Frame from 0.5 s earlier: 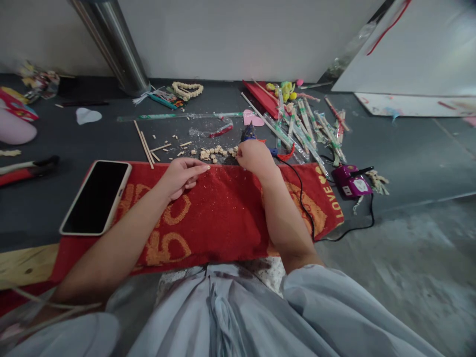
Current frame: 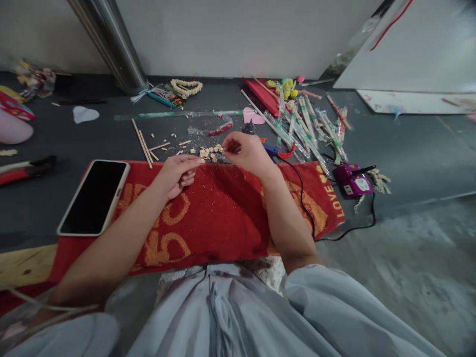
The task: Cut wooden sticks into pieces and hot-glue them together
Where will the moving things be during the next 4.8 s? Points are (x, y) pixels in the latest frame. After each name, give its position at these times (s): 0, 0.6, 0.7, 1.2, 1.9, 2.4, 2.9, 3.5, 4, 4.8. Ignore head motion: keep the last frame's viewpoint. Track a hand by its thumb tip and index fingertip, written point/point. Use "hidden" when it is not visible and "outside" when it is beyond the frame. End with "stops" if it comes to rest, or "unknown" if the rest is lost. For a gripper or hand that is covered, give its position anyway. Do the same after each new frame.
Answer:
small cut wooden piece: (222, 152) (207, 160) (206, 159) (207, 159) (207, 159) (207, 159) (205, 159) (208, 156) (209, 153) (212, 150)
left hand: (204, 165)/(200, 164) (205, 165)/(197, 166) (205, 165)/(198, 165) (199, 158)/(196, 158) (199, 155)/(195, 158) (200, 158)/(195, 159) (203, 160)/(199, 160) (201, 158)/(197, 159) (198, 156)/(194, 155) (204, 163)/(203, 161)
right hand: (227, 154)/(224, 151) (206, 160)/(208, 153) (205, 160)/(208, 156) (212, 162)/(208, 157) (210, 161)/(210, 156) (211, 163)/(208, 156) (207, 160)/(209, 154) (207, 157)/(211, 152) (204, 155)/(212, 146) (207, 152)/(213, 143)

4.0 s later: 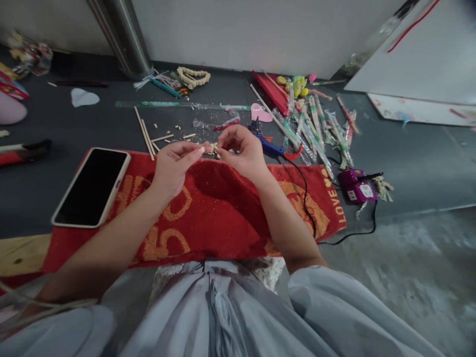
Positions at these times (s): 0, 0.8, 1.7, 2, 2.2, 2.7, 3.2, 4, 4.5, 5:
left hand: (204, 150)/(200, 149) (210, 158)/(209, 156) (208, 154)/(205, 154) (209, 154)/(207, 155) (209, 154)/(207, 155) (209, 154)/(206, 155) (211, 154)/(207, 155) (213, 157)/(208, 159) stops
right hand: (211, 149)/(219, 141) (214, 147)/(221, 138) (214, 157)/(219, 154) (212, 157)/(217, 157) (216, 155)/(218, 158) (214, 154)/(214, 155) (212, 154)/(213, 157) stops

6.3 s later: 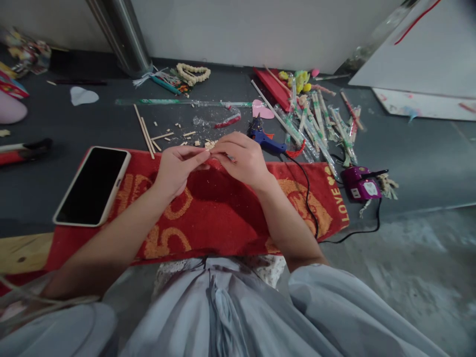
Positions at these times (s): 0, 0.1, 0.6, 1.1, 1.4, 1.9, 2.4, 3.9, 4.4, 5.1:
small cut wooden piece: hidden hidden hidden hidden hidden (236, 141) (211, 150) (213, 154) stops
right hand: (216, 150)/(210, 154) (215, 149)/(212, 153) (213, 148)/(206, 149) (224, 144)/(220, 150) (239, 136)/(235, 140) (238, 138)/(237, 143) (212, 152)/(207, 152) (209, 157)/(208, 154) (211, 155)/(210, 153) (213, 153)/(215, 155)

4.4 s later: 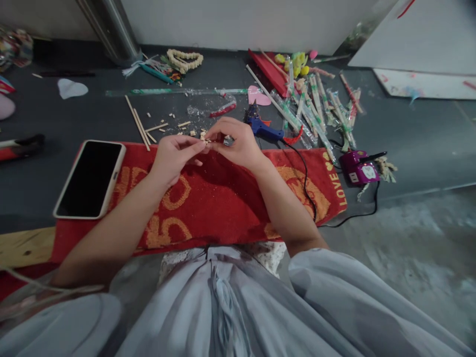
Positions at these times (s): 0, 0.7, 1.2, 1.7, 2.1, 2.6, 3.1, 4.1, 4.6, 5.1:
right hand: (206, 143)/(206, 141) (209, 142)/(210, 144) (210, 141)/(210, 145) (211, 141)/(210, 147) (209, 142)/(210, 148) (210, 143)/(209, 148) (209, 137)/(208, 141) (202, 149)/(204, 142) (208, 143)/(201, 139) (251, 117)/(251, 116)

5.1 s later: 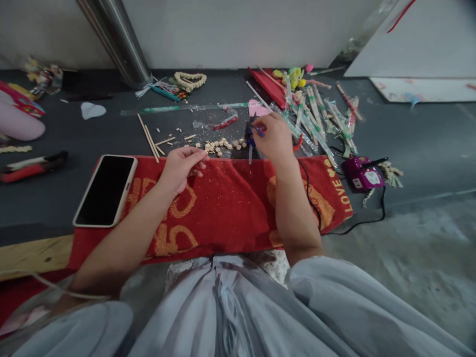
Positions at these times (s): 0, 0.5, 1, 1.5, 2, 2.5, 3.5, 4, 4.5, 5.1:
blue hot glue gun: (254, 135) (257, 136) (263, 122) (255, 111) (241, 125) (238, 128) (241, 128) stops
small glued wooden piece cluster: (207, 153) (209, 155) (208, 153) (203, 146) (197, 141) stops
left hand: (208, 153)/(205, 156) (211, 155)/(209, 158) (210, 155)/(209, 158) (204, 147)/(201, 149) (198, 140)/(196, 145) (197, 142)/(194, 145) stops
right hand: (252, 129)/(252, 128) (260, 145)/(265, 132) (266, 133)/(268, 121) (248, 121)/(243, 130) (236, 132)/(235, 151) (233, 137)/(235, 155) (235, 137)/(238, 154) stops

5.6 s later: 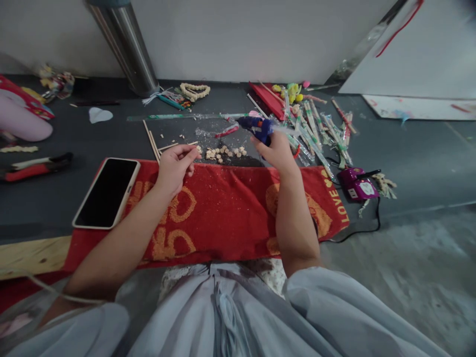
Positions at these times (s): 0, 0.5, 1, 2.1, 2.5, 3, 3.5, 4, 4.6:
blue hot glue gun: (260, 129) (261, 143) stops
small glued wooden piece cluster: (199, 149) (199, 149) (219, 176) (208, 154) stops
small cut wooden piece: hidden hidden (223, 152) (213, 152) stops
left hand: (200, 151)/(197, 151) (200, 151)/(197, 152) (220, 178)/(217, 180) (209, 159)/(207, 159) (206, 156)/(204, 154) (207, 155)/(204, 153) (205, 153)/(203, 153) (205, 154)/(204, 153) (207, 154)/(207, 157)
right hand: (252, 139)/(255, 140) (277, 151)/(269, 139) (228, 152)/(226, 155) (213, 154)/(215, 150) (210, 155)/(213, 146) (211, 153)/(211, 151) (211, 151)/(214, 151) (211, 154)/(212, 153) (210, 156)/(209, 154)

